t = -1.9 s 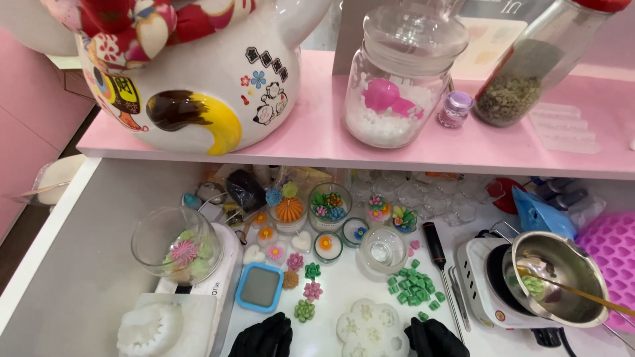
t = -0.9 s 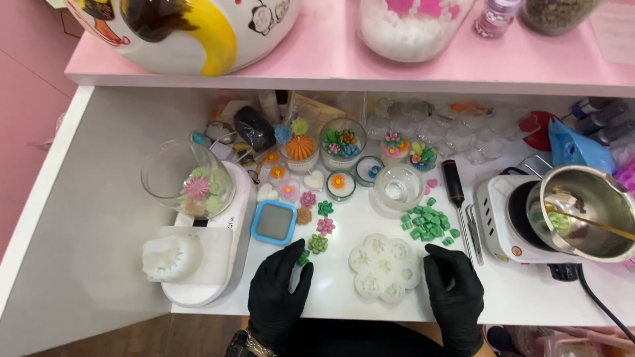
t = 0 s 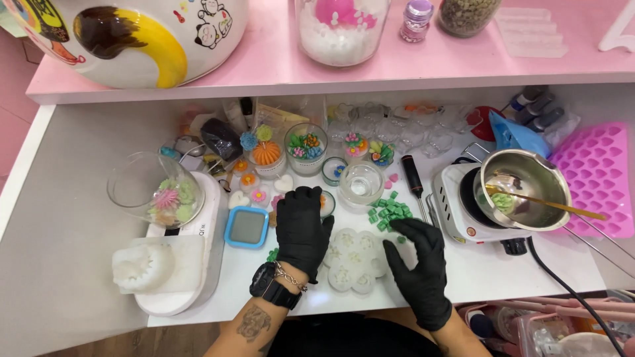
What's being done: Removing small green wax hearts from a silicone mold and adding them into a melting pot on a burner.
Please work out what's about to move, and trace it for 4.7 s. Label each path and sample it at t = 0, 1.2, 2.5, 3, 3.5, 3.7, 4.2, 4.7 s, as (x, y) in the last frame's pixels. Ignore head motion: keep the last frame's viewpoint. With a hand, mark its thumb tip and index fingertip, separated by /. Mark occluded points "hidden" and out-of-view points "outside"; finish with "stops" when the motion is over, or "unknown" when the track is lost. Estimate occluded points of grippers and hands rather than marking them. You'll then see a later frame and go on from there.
round tealight candle with orange flower: (325, 203) (322, 210) (322, 210) (321, 210) (321, 216) stops
left hand: (331, 219)/(320, 191) (294, 252)/(293, 233) (288, 264)/(273, 231) (288, 263)/(273, 233) stops
right hand: (386, 243)/(397, 221) (335, 287)/(338, 244) (347, 270)/(348, 241) (321, 226)/(318, 196) (327, 212)/(328, 179) (364, 130)/(365, 114) (343, 108)/(351, 101) (346, 111)/(358, 104)

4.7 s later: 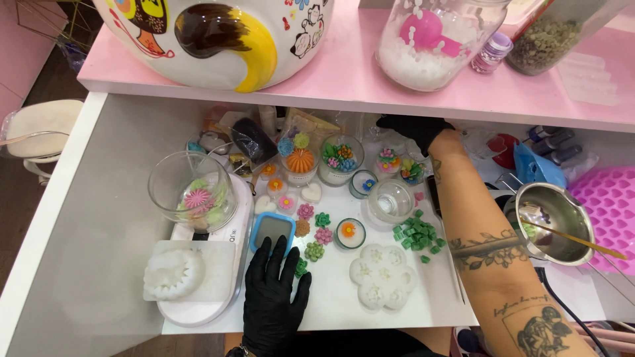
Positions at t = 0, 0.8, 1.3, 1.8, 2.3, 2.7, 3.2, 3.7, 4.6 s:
clear flower-shaped plastic cup: hidden (350, 281) (355, 320) (364, 317) (373, 311) (365, 299) (375, 301) (376, 301) (383, 317)
clear flower-shaped plastic cup: hidden (347, 328) outside outside (362, 351) (357, 336) (367, 337) (368, 338) (359, 352)
left hand: (305, 278)/(294, 249) (352, 347)/(317, 239) outside/(360, 280) outside/(379, 281) outside/(378, 274) outside/(370, 268) outside/(378, 269) outside/(381, 268) outside/(385, 288)
right hand: (377, 125)/(390, 119) (357, 312)/(357, 292) (415, 323)/(409, 295) (378, 327)/(375, 309) (410, 313)/(407, 293) (409, 310)/(411, 297) (408, 315)/(426, 308) (401, 305)/(399, 292) (393, 346)/(368, 283)

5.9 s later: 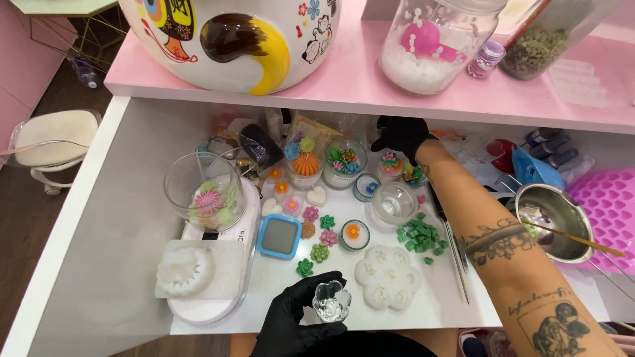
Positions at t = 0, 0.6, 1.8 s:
clear flower-shaped plastic cup: (330, 300) (362, 276) hidden
left hand: (344, 328)/(335, 273) (372, 302)/(349, 257) (312, 294)/(304, 266)
right hand: (375, 150)/(378, 124) (375, 295)/(377, 232) (368, 166)/(363, 141)

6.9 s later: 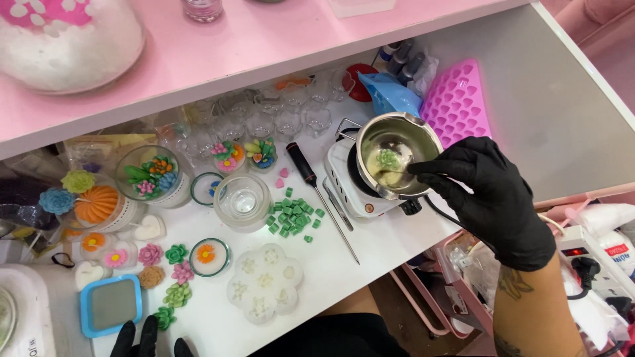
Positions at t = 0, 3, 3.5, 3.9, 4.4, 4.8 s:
long gold stirring spoon: (415, 173) hidden hidden hidden (394, 158) (403, 164)

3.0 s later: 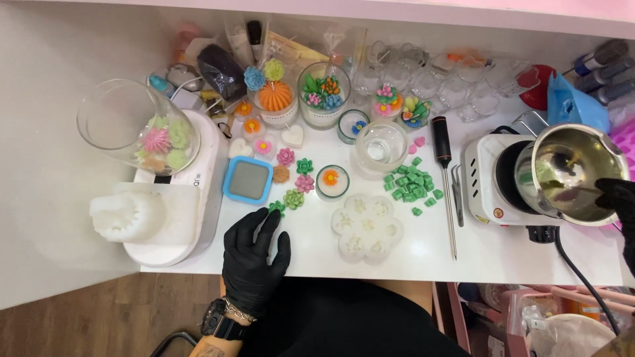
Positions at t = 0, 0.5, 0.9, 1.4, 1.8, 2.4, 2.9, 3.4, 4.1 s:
long gold stirring spoon: hidden hidden hidden (575, 174) (581, 185) (575, 179) (565, 183) (590, 184) (596, 189)
left hand: (283, 237)/(276, 212) (286, 238)/(283, 209) (305, 248)/(312, 212) (306, 249)/(316, 215) (305, 247)/(311, 211) (301, 248)/(311, 218) (300, 248)/(311, 216) (301, 244)/(312, 216) (295, 237)/(303, 211)

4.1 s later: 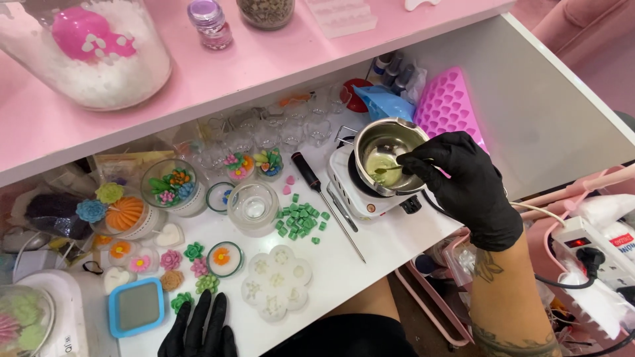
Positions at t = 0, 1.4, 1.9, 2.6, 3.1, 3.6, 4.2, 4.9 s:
long gold stirring spoon: (400, 167) (415, 157) (412, 177) (403, 171) (409, 160) (403, 157) (394, 166) (404, 164)
right hand: (415, 169)/(407, 156) (421, 161)/(419, 148) (414, 176)/(412, 164) (417, 172)/(410, 160) (413, 164)/(408, 154) (415, 164)/(406, 155) (410, 167)/(400, 154) (420, 167)/(411, 155)

